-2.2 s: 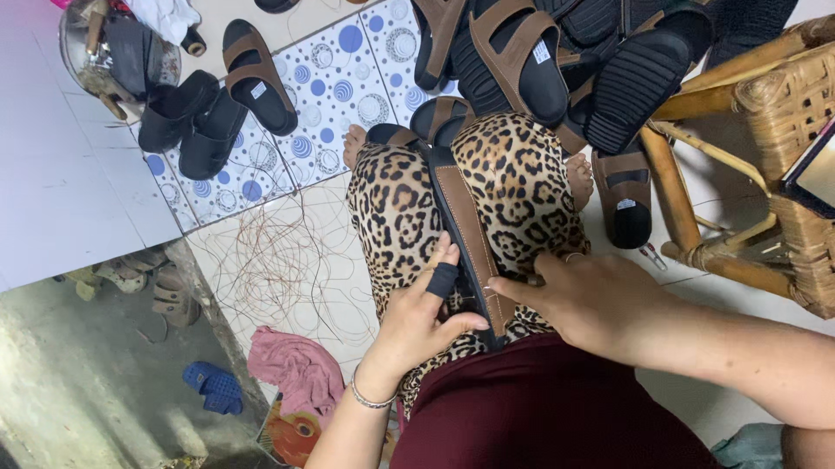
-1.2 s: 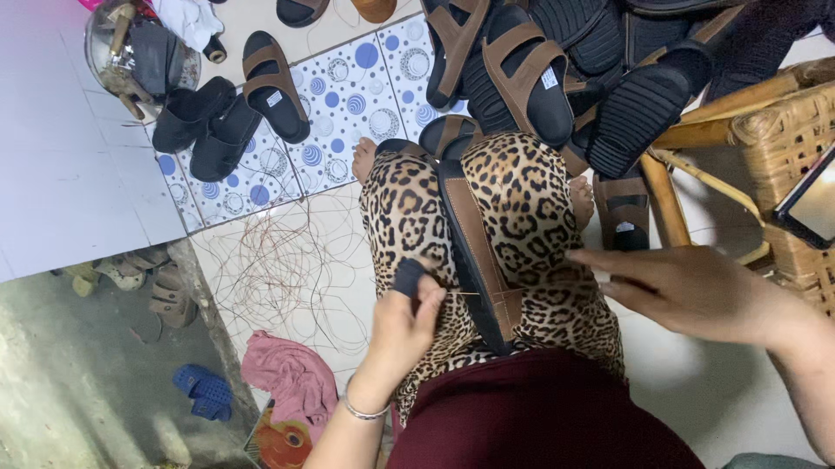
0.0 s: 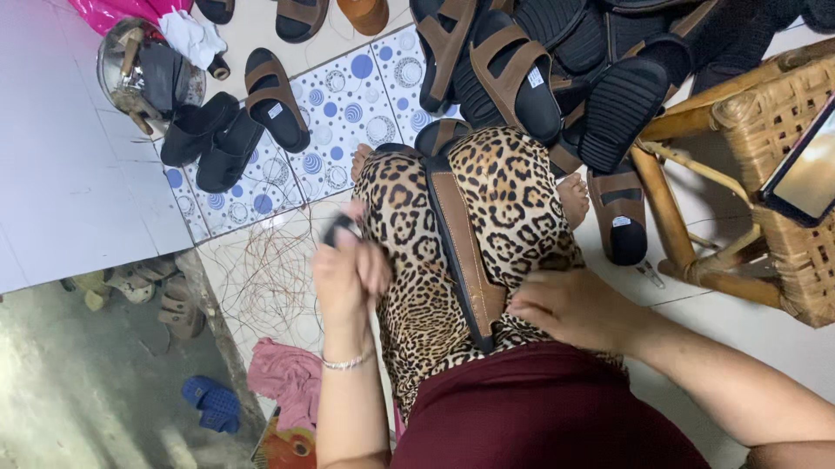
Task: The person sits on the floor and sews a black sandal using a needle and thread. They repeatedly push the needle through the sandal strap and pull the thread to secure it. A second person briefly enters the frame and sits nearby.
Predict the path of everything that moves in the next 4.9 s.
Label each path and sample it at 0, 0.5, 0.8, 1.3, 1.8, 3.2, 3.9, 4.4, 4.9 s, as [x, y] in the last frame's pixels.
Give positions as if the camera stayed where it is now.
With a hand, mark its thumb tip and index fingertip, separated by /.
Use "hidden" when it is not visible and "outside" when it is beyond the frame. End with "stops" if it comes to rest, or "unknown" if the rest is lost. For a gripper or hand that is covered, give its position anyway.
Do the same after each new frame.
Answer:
black sandal with brown strap: [463, 253] [463, 253] [463, 253] [460, 251] [460, 249] [453, 248] [473, 263] [470, 265] [465, 272]
sewing awl needle: hidden hidden [486, 267] [472, 280] [463, 283] [528, 303] [551, 294] hidden hidden
brown sewing thread: [480, 297] [477, 279] [470, 292] [462, 288] [446, 288] [483, 303] [503, 315] [492, 295] [491, 312]
left hand: [342, 235]/[362, 213] [303, 227]/[316, 238] [364, 272]/[349, 247] [469, 325]/[444, 249] [464, 316]/[444, 279] [486, 344]/[445, 330] [516, 359]/[453, 282] [512, 362]/[452, 280] [415, 336]/[436, 335]
right hand: [515, 316]/[521, 322] [507, 254]/[508, 252] [534, 268]/[509, 241] [517, 287]/[481, 280] [481, 287]/[471, 269] [496, 330]/[492, 300] [526, 321]/[529, 325] [500, 294]/[504, 293] [652, 195]/[667, 192]

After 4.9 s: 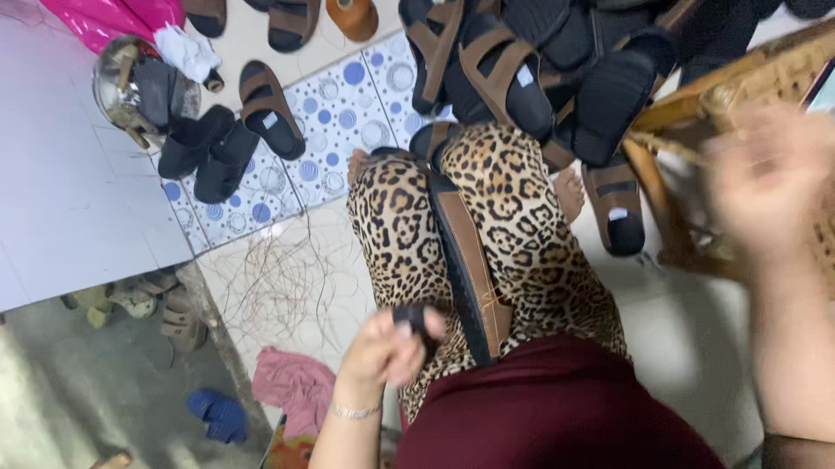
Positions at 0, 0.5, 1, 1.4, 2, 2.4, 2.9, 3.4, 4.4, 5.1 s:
sewing awl needle: hidden hidden [492, 274] [478, 284] [468, 286] [486, 284] hidden hidden hidden [476, 276]
brown sewing thread: [493, 302] [485, 298] [477, 293] [469, 288] [448, 292] [475, 291] [501, 283] [484, 292] [475, 294] [470, 282]
left hand: [418, 330]/[440, 327] [279, 215]/[296, 213] [398, 286]/[377, 256] [472, 334]/[444, 252] [451, 315]/[438, 290] [460, 304]/[462, 295] [505, 325]/[498, 327] [436, 314]/[440, 331] [294, 263]/[279, 264] [477, 322]/[452, 246]
right hand: [646, 178]/[662, 174] [503, 280]/[502, 306] [536, 293]/[503, 270] [516, 300]/[483, 285] [491, 294]/[476, 278] [532, 299]/[504, 280] [519, 284]/[513, 299] [732, 78]/[726, 88] [582, 229]/[575, 192] [516, 289]/[486, 282]

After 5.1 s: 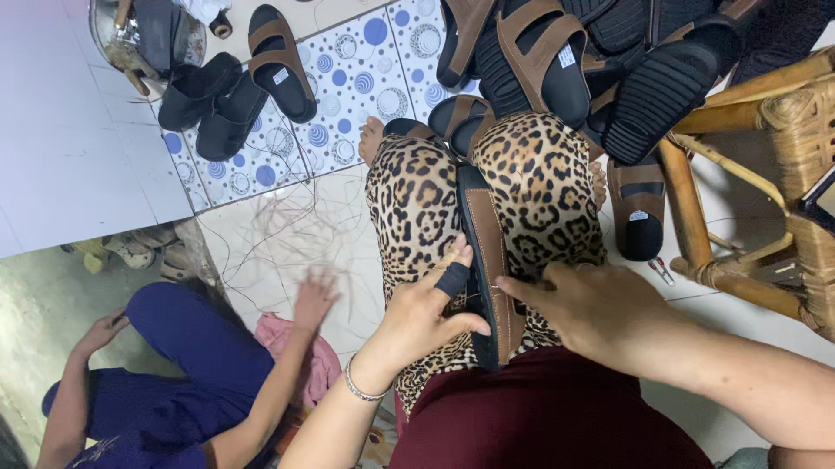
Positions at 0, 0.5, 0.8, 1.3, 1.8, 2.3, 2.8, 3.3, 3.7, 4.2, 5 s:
brown sewing thread: [491, 294] [461, 290] [488, 296] [495, 297] [488, 292] [481, 288] [476, 285] [465, 291] [494, 291] [497, 296] [490, 294]
left hand: [493, 337]/[475, 255] [442, 327]/[447, 315] [437, 299]/[439, 280] [482, 334]/[461, 257] [479, 323]/[457, 268] [469, 301]/[470, 283] [247, 282]/[226, 305] [447, 322]/[456, 293] [454, 319]/[459, 294] [367, 293]/[390, 303] [306, 224]/[316, 238]
right hand: [538, 306]/[505, 294] [512, 303]/[502, 276] [598, 287]/[561, 264] [541, 306]/[507, 288] [505, 301]/[484, 286] [589, 299]/[544, 262] [553, 310]/[549, 310] [791, 163]/[779, 163] [540, 293]/[530, 285] [696, 166]/[693, 164] [589, 218]/[586, 193]

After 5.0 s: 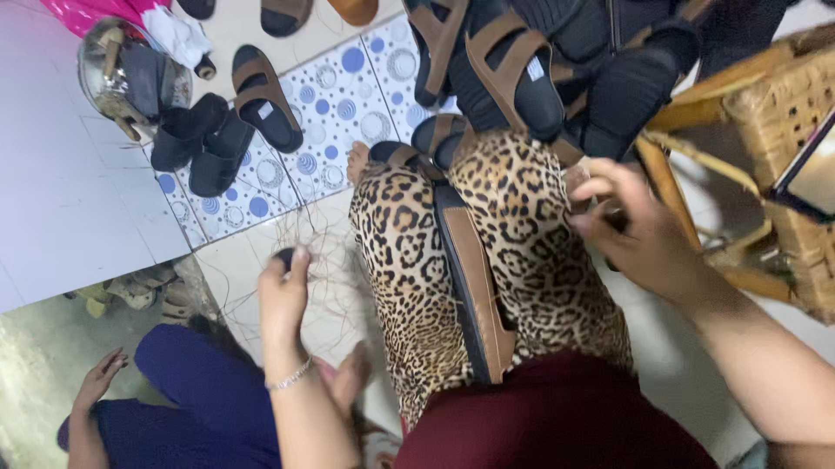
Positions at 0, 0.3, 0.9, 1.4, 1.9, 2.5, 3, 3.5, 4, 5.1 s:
sewing awl needle: hidden [487, 291] [483, 286] [471, 291] [551, 275] [594, 306] [589, 317] [542, 268] hidden hidden
brown sewing thread: [478, 302] [475, 299] [460, 297] [446, 295] [488, 291] [483, 298] [479, 303] [502, 295] [462, 291] [481, 295]
left hand: [294, 249]/[305, 261] [458, 341]/[440, 280] [481, 339]/[450, 261] [426, 333]/[437, 335] [461, 311]/[432, 310] [497, 394]/[495, 378] [401, 312]/[403, 306] [506, 345]/[484, 364] [418, 315]/[434, 308] [289, 264]/[272, 262]
right hand: [564, 220]/[558, 196] [556, 302]/[494, 291] [538, 306]/[492, 287] [497, 308]/[481, 280] [532, 294]/[517, 290] [564, 337]/[547, 335] [552, 345]/[571, 365] [510, 298]/[514, 306] [554, 224]/[562, 250] [588, 231]/[581, 184]

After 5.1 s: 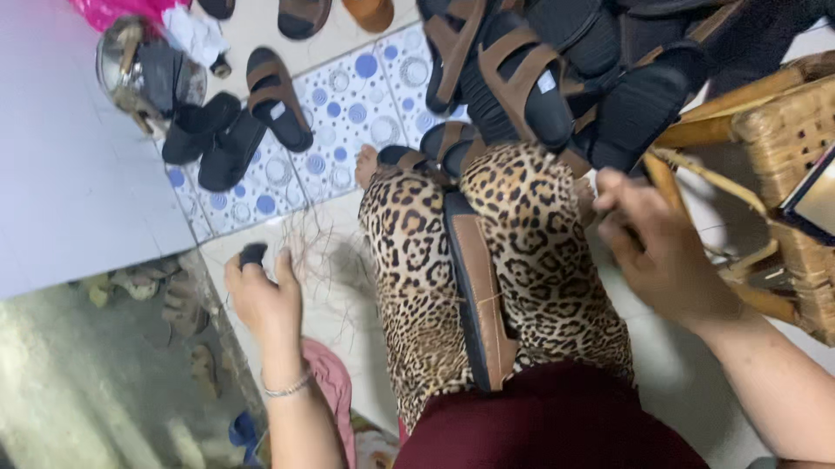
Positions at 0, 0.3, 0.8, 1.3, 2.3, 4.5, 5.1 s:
black sandal with brown strap: [479, 292] [477, 288] [478, 289] [483, 291] [463, 264] [470, 280] [466, 278]
sewing awl needle: hidden [490, 289] [479, 288] [471, 292] hidden [629, 206] [470, 281]
brown sewing thread: [485, 300] [483, 298] [471, 295] [461, 292] [489, 269] hidden hidden
left hand: [296, 262]/[279, 260] [475, 344]/[443, 259] [484, 338]/[441, 257] [458, 312]/[459, 313] [472, 324]/[441, 300] [312, 248]/[294, 248] [465, 324]/[437, 242]
right hand: [594, 240]/[588, 194] [551, 307]/[496, 290] [490, 309]/[495, 295] [505, 306]/[483, 279] [657, 196]/[649, 193] [590, 223]/[597, 173] [507, 292]/[480, 273]

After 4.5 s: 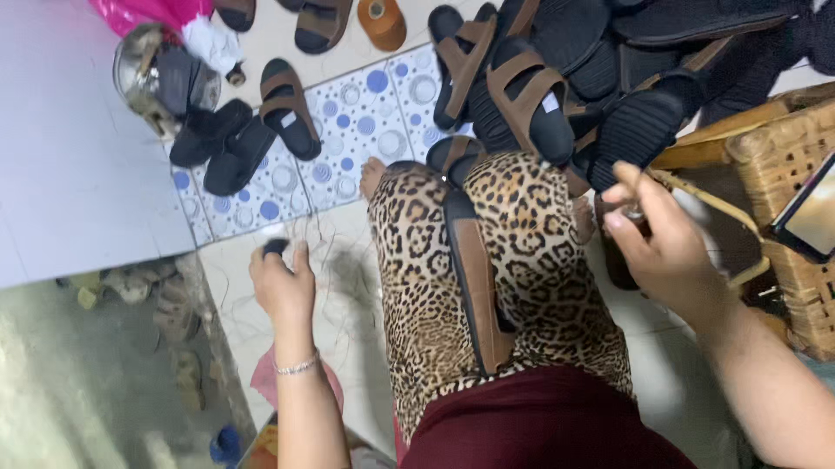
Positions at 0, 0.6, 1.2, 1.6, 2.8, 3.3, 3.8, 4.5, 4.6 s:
sewing awl needle: [629, 212] [476, 281] [474, 282] [484, 279] hidden hidden hidden [480, 279] [480, 277]
brown sewing thread: hidden hidden [454, 285] [473, 284] [473, 274] [493, 303] [487, 277] hidden hidden
left hand: [318, 250]/[300, 250] [470, 324]/[446, 243] [459, 311]/[446, 287] [480, 309]/[474, 292] [418, 313]/[424, 301] [388, 257]/[405, 280] [315, 198]/[323, 209] [476, 324]/[450, 240] [477, 323]/[451, 241]
right hand: [592, 228]/[600, 180] [512, 293]/[485, 274] [485, 287]/[474, 264] [515, 299]/[496, 279] [527, 249]/[543, 266] [520, 323]/[513, 314] [530, 253]/[534, 261] [520, 296]/[486, 279] [521, 294]/[487, 277]

